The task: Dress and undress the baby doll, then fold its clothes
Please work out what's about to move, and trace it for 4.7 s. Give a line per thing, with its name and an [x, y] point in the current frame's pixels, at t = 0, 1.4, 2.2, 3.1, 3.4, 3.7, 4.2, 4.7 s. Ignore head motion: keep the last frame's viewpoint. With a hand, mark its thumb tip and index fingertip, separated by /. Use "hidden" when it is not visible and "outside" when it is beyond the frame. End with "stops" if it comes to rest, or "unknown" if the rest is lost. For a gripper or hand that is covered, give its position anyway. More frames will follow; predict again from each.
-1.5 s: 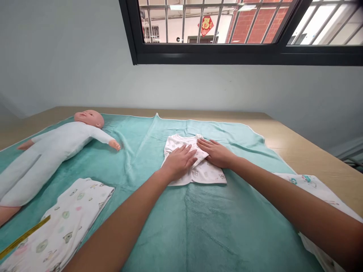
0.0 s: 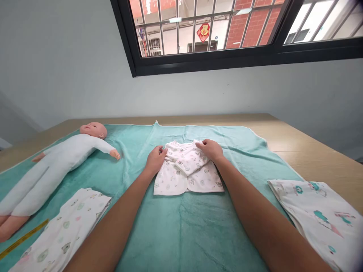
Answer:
white patterned baby shirt: [188, 168] [188, 166] [188, 177] [188, 173] stops
left hand: [166, 148]/[165, 147] [173, 153]/[174, 148] [166, 169]/[170, 168] [191, 194]/[194, 175] [184, 190]/[190, 178] [179, 191]/[191, 185] [190, 202]/[195, 187] [181, 184]/[177, 165]
right hand: [197, 143]/[202, 148] [201, 145]/[200, 141] [216, 178]/[207, 176] [214, 190]/[197, 184] [211, 188]/[200, 185] [213, 189]/[202, 189] [209, 183]/[203, 181] [177, 170]/[176, 160]

